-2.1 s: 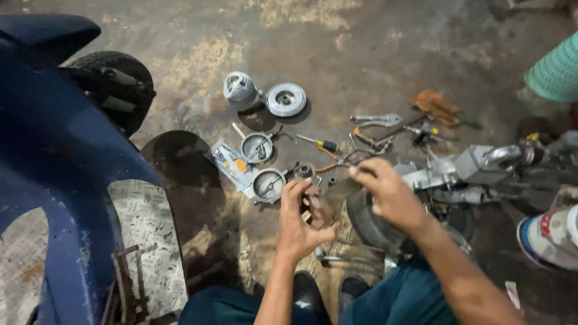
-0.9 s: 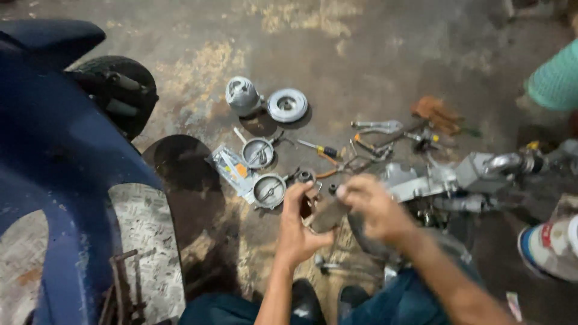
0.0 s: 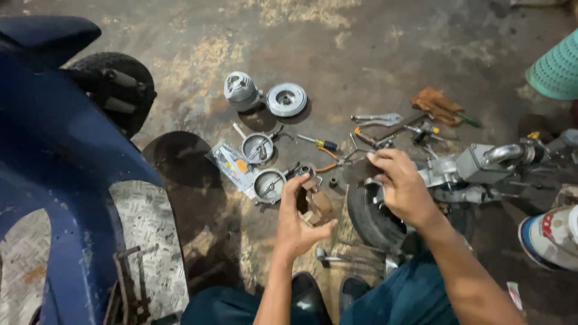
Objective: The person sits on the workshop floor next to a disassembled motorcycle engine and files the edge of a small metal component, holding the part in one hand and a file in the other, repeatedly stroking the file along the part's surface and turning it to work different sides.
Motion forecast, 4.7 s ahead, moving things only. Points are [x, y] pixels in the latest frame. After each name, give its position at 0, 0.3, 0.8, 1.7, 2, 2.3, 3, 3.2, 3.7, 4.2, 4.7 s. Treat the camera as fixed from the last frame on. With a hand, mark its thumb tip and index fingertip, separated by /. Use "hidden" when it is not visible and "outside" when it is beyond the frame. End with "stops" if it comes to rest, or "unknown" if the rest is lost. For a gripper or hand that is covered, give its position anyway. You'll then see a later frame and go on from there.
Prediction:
rusty round metal component: [317, 203] [306, 188] [296, 190] [317, 196] [315, 197] [315, 197] [310, 206] [307, 208] [309, 214] [308, 214] [306, 208]
long dark flat file: [377, 168] [356, 185] [334, 220] [355, 174] [352, 177] [354, 182] [351, 185] [345, 190] [349, 187] [343, 197] [334, 204]
left hand: [339, 226]/[310, 178] [322, 206]/[292, 169] [314, 201]/[279, 171] [338, 210]/[302, 169] [337, 211]/[296, 171] [338, 210]/[298, 173] [330, 227]/[308, 178] [321, 227]/[311, 177] [310, 225]/[320, 190] [314, 220]/[316, 190] [315, 218]/[312, 186]
right hand: [374, 178]/[367, 165] [351, 194]/[347, 170] [329, 213]/[325, 195] [364, 176]/[348, 164] [362, 181]/[349, 170] [361, 185]/[350, 166] [369, 201]/[347, 181] [352, 196]/[335, 188] [362, 195]/[348, 183] [360, 202]/[340, 190] [341, 219]/[338, 203]

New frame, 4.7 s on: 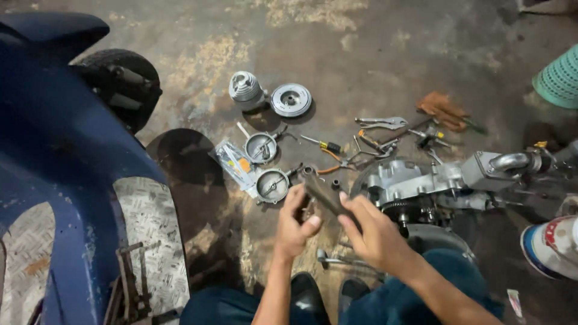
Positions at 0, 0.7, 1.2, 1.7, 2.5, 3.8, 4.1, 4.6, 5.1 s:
long dark flat file: [336, 206] [337, 208] [327, 232] [326, 225] [324, 217] [324, 215] [329, 209] [334, 207] [355, 199]
left hand: [317, 219]/[314, 188] [325, 215]/[299, 176] [290, 188]/[303, 194] [297, 190]/[305, 193] [301, 195]/[309, 199] [301, 194]/[305, 193] [300, 191]/[306, 192] [294, 191]/[307, 196] [289, 189]/[315, 194]
right hand: [343, 221]/[340, 205] [340, 225]/[344, 209] [329, 248]/[330, 231] [328, 237]/[325, 226] [325, 228]/[323, 214] [326, 225]/[324, 212] [330, 223]/[331, 214] [329, 210]/[328, 205] [354, 215]/[356, 206]

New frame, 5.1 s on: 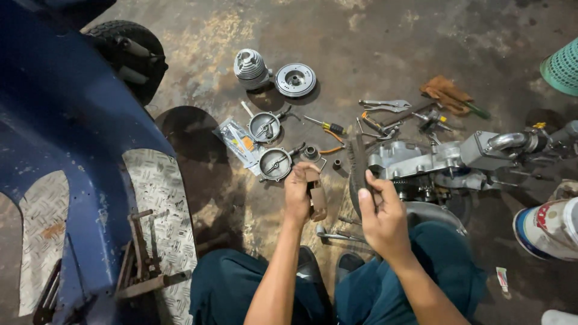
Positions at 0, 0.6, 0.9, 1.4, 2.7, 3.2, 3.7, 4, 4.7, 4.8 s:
long dark flat file: [360, 178] [339, 203] [345, 205] [344, 194] [342, 198] [344, 202] [344, 205] [349, 212] [348, 207] [348, 202]
left hand: [296, 166]/[321, 173] [307, 168]/[314, 172] [308, 168]/[315, 170] [314, 171]/[322, 179] [312, 172]/[319, 179] [303, 166]/[309, 168] [303, 163]/[307, 167] [305, 164]/[313, 171] [308, 167]/[313, 170] [315, 173]/[319, 174]
right hand: [359, 193]/[361, 184] [339, 216]/[338, 207] [343, 221]/[343, 215] [341, 204]/[340, 197] [342, 204]/[341, 197] [343, 216]/[342, 205] [344, 219]/[344, 209] [347, 221]/[347, 217] [348, 222]/[348, 210] [348, 214]/[348, 199]

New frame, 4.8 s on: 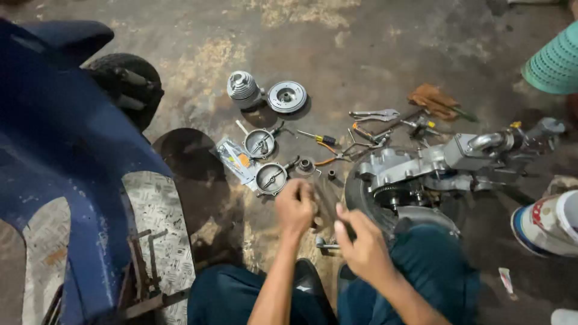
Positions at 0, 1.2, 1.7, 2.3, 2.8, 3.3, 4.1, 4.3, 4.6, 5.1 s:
rusty round metal component: [314, 208] [300, 215] [309, 208] [312, 213] [314, 211] [309, 209] [315, 216] [306, 206] [303, 207] [313, 215]
long dark flat file: [338, 215] [351, 229] [344, 227] [328, 207] [331, 202] [357, 210] [334, 225] [331, 234] [333, 233] [332, 212]
left hand: [305, 188]/[310, 189] [290, 180]/[312, 193] [285, 182]/[310, 192] [293, 187]/[307, 196] [297, 188]/[307, 195] [284, 183]/[304, 196] [303, 188]/[314, 197] [288, 181]/[303, 188] [281, 181]/[302, 184] [295, 187]/[314, 193]
right hand: [339, 227]/[338, 213] [349, 250]/[356, 231] [340, 248]/[346, 232] [327, 217]/[328, 211] [332, 215]/[330, 204] [355, 228]/[361, 213] [333, 236]/[335, 238] [334, 253]/[333, 241] [334, 249]/[334, 240] [333, 228]/[332, 219]

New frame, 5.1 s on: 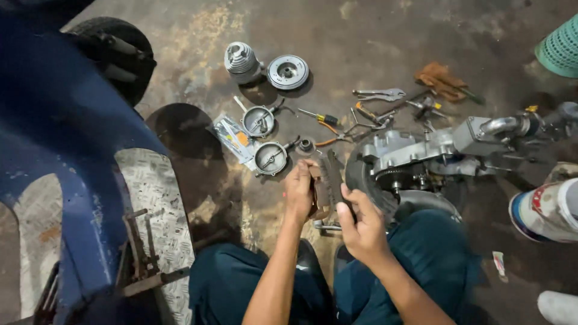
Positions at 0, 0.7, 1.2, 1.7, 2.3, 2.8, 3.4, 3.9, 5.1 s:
rusty round metal component: [318, 193] [309, 182] [314, 183] [318, 187] [316, 192] [316, 184] [331, 184] [328, 182] [317, 191]
long dark flat file: [338, 190] [343, 220] [338, 206] [344, 198] [357, 185] [347, 187] [360, 180] [356, 185] [338, 214]
left hand: [301, 164]/[319, 171] [292, 157]/[303, 160] [303, 159]/[306, 161] [309, 166]/[312, 168] [294, 165]/[314, 167] [286, 163]/[310, 164] [306, 167]/[310, 159] [339, 191]/[321, 155] [303, 165]/[316, 169]
right hand: [338, 206]/[338, 197] [342, 237]/[345, 225] [338, 224]/[339, 207] [342, 210]/[341, 204] [362, 196]/[361, 181] [336, 211]/[353, 184] [349, 203]/[369, 178] [339, 209]/[365, 183] [338, 227]/[339, 213]

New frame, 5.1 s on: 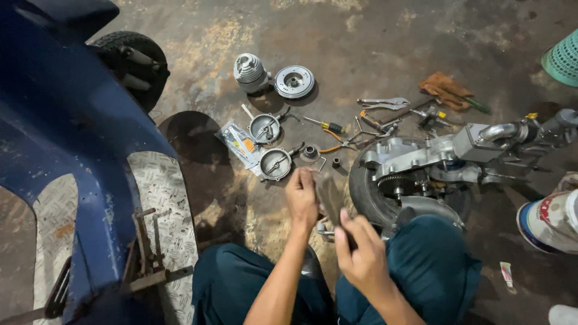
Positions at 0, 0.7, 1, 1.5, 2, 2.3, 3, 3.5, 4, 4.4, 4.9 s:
long dark flat file: [339, 218] [345, 215] [343, 218] [346, 207] [344, 198] [344, 218] [350, 203] [348, 218] [347, 216] [351, 214] [357, 222]
left hand: [306, 171]/[319, 175] [303, 169]/[310, 169] [301, 169]/[305, 170] [307, 169]/[309, 169] [312, 169]/[312, 170] [311, 167]/[315, 170] [318, 170]/[322, 172] [307, 167]/[314, 172] [302, 164]/[307, 166] [297, 163]/[306, 167] [290, 164]/[311, 166]
right hand: [338, 232]/[340, 218] [345, 227]/[345, 219] [342, 231]/[343, 219] [344, 221]/[345, 211] [342, 209]/[343, 199] [344, 222]/[345, 212] [348, 214]/[350, 209] [346, 232]/[348, 220] [345, 233]/[348, 221] [349, 226]/[351, 220] [352, 239]/[360, 226]

